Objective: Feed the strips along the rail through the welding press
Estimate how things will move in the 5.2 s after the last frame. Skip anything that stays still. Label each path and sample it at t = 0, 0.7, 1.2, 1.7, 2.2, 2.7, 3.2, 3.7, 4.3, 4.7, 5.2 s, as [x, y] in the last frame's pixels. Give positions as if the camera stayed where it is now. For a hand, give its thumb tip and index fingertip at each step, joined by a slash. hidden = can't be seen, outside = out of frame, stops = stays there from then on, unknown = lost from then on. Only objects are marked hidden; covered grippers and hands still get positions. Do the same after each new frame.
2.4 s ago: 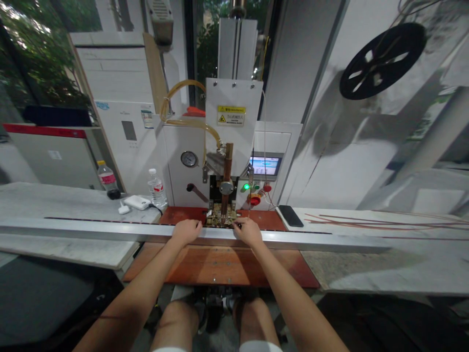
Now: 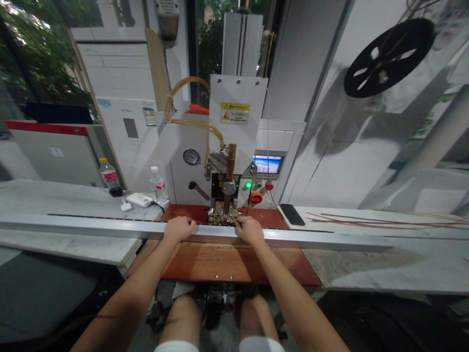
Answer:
right hand: [236, 222]/[236, 222] [236, 221]/[238, 224] [237, 223]/[238, 224] [237, 224]/[239, 226] [238, 224]/[240, 227] [238, 224]/[241, 227] [240, 225]/[242, 226] [241, 224]/[243, 226] [242, 224]/[244, 224] stops

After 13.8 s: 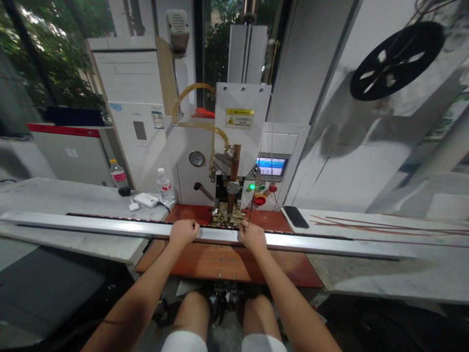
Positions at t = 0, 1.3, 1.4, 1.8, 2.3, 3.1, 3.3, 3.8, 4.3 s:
left hand: [196, 223]/[193, 228] [200, 223]/[197, 229] [201, 223]/[197, 229] [202, 224]/[198, 229] [203, 224]/[199, 229] [205, 224]/[201, 229] stops
right hand: [241, 225]/[243, 228] [245, 226]/[248, 226] [246, 226]/[248, 226] [247, 226]/[248, 226] [248, 226]/[250, 225] stops

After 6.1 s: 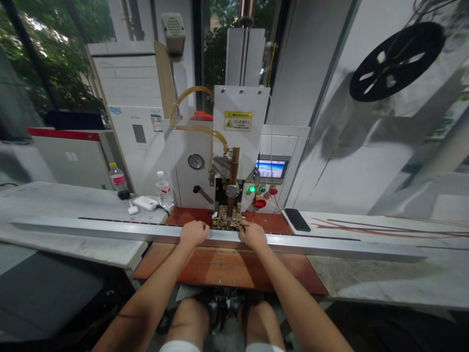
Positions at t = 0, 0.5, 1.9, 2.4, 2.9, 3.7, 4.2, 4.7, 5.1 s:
left hand: [207, 226]/[203, 231] [205, 224]/[205, 229] [194, 226]/[192, 230] stops

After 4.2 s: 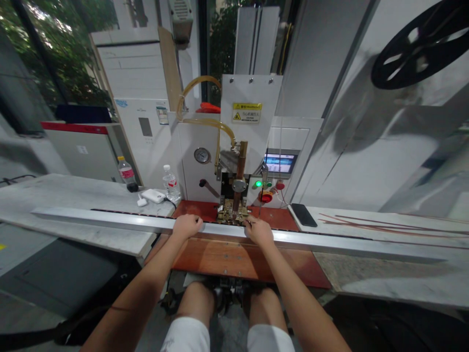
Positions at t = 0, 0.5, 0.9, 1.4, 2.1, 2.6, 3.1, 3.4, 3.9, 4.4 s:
right hand: [246, 221]/[247, 223] [246, 223]/[247, 224] [247, 223]/[248, 225] [248, 223]/[249, 224] [250, 223]/[251, 225] [251, 223]/[253, 225] [254, 224]/[255, 223] [254, 223]/[255, 222] stops

